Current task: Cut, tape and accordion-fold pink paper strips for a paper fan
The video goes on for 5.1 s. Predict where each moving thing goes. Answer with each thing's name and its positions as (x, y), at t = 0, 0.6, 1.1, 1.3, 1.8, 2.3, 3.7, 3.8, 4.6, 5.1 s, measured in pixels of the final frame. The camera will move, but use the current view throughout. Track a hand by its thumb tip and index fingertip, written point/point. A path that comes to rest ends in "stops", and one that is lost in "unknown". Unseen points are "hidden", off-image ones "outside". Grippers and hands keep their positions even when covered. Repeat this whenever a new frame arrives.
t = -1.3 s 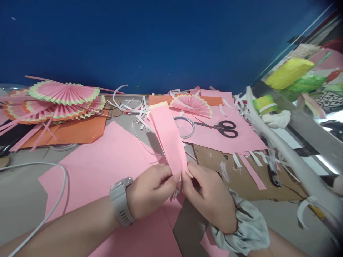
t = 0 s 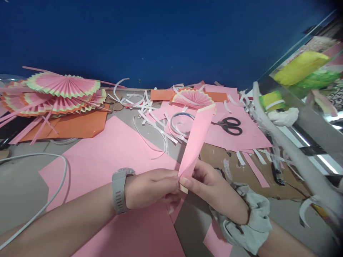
pink paper strip with yellow ends: (196, 143) (201, 139) (244, 155) (242, 160) (241, 171) (229, 157) (203, 146) (204, 144) (209, 144) (218, 144)
left hand: (185, 183)/(175, 194) (195, 184)/(180, 200) (187, 171)/(178, 191) (186, 173)/(178, 189) (189, 165)/(177, 181) (180, 158)/(175, 176) (187, 170)/(179, 182) (182, 166)/(180, 182) (178, 164)/(178, 178) (179, 166)/(182, 174)
right hand: (179, 178)/(178, 178) (179, 173)/(180, 175) (194, 169)/(190, 185) (190, 169)/(186, 185) (194, 166)/(181, 177) unknown

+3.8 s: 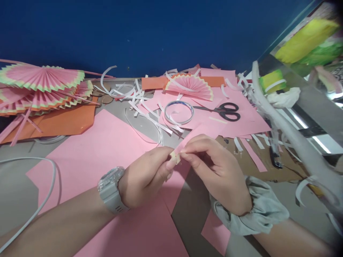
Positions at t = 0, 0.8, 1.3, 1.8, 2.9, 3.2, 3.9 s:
pink paper strip with yellow ends: (198, 132) (204, 132) (213, 131) (214, 131) (210, 109) (240, 137) (240, 135)
left hand: (176, 157)/(174, 173) (171, 155)/(173, 170) (173, 157)/(176, 165) (172, 155)/(175, 165) (165, 142)/(171, 152) (178, 157)/(179, 172) (183, 155)/(179, 174)
right hand: (184, 153)/(182, 156) (183, 154)/(180, 158) (184, 153)/(181, 161) (183, 152)/(178, 156) (178, 160)/(184, 158) (181, 149)/(183, 166) (181, 147)/(181, 163)

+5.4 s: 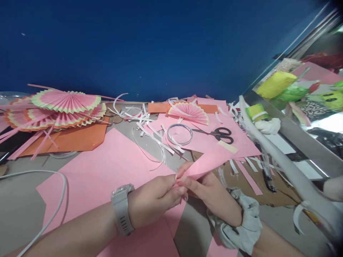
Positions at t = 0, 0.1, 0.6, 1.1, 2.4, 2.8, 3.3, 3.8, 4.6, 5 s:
pink paper strip with yellow ends: (206, 162) (206, 162) (203, 163) (201, 157) (188, 164) (192, 168) (190, 179) (193, 178) (196, 172) (201, 164)
left hand: (187, 185)/(179, 202) (187, 184)/(179, 201) (185, 181)/(186, 202) (184, 178)/(189, 195) (168, 177)/(170, 178) (188, 181)/(182, 195) (187, 185)/(192, 204) (191, 186)/(187, 206) (190, 185)/(189, 205) (186, 179)/(186, 197)
right hand: (180, 176)/(177, 178) (180, 176)/(178, 178) (181, 168)/(179, 179) (200, 163)/(195, 143) (215, 146)/(203, 142) (200, 162)/(186, 152) (197, 158)/(188, 164) (194, 169)/(186, 175) (190, 168)/(188, 171) (189, 165)/(187, 176)

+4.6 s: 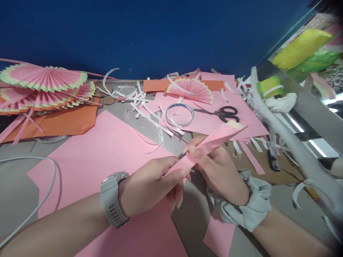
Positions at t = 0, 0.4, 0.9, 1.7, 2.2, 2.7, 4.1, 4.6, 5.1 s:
pink paper strip with yellow ends: (196, 153) (202, 144) (202, 142) (214, 139) (209, 145) (216, 146) (198, 155) (192, 161) (188, 162)
left hand: (189, 167)/(188, 186) (185, 160)/(184, 178) (181, 157)/(183, 173) (178, 151)/(179, 165) (180, 153)/(177, 172) (184, 159)/(180, 171) (190, 178)/(183, 186) (191, 176)/(188, 196) (187, 171)/(182, 188)
right hand: (190, 148)/(187, 152) (188, 146)/(186, 157) (190, 142)/(182, 148) (189, 143)/(194, 160) (189, 144)/(186, 147) (182, 154)/(182, 156) (184, 152)/(181, 162) (181, 155)/(170, 162) (187, 146)/(167, 150)

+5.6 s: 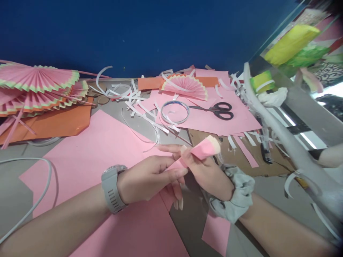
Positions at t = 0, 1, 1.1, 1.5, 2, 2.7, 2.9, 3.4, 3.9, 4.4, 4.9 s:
pink paper strip with yellow ends: (180, 165) (170, 173) (171, 175) (171, 177) (170, 182) (168, 183) (170, 179) (176, 172) (189, 167) (179, 169) (178, 155)
left hand: (186, 168)/(182, 185) (186, 164)/(181, 194) (188, 166)/(183, 195) (187, 163)/(184, 188) (186, 168)/(184, 189) (190, 166)/(190, 188) (191, 169)/(188, 191) (187, 165)/(190, 185) (195, 178)/(196, 194) (191, 171)/(193, 182) (182, 157)/(187, 170)

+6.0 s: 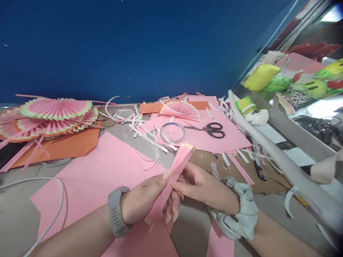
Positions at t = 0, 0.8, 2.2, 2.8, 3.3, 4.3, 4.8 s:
pink paper strip with yellow ends: (170, 183) (172, 176) (163, 187) (160, 198) (159, 198) (161, 194) (159, 194)
left hand: (171, 166)/(179, 211) (177, 176)/(174, 196) (170, 166)/(170, 202) (169, 167)/(181, 194) (164, 163)/(178, 201) (177, 176)/(179, 193) (175, 175)/(173, 192)
right hand: (172, 180)/(169, 178) (173, 177)/(178, 175) (173, 170)/(173, 177) (180, 159)/(177, 168) (179, 160)/(175, 168) (176, 165)/(179, 176) (178, 162)/(176, 176)

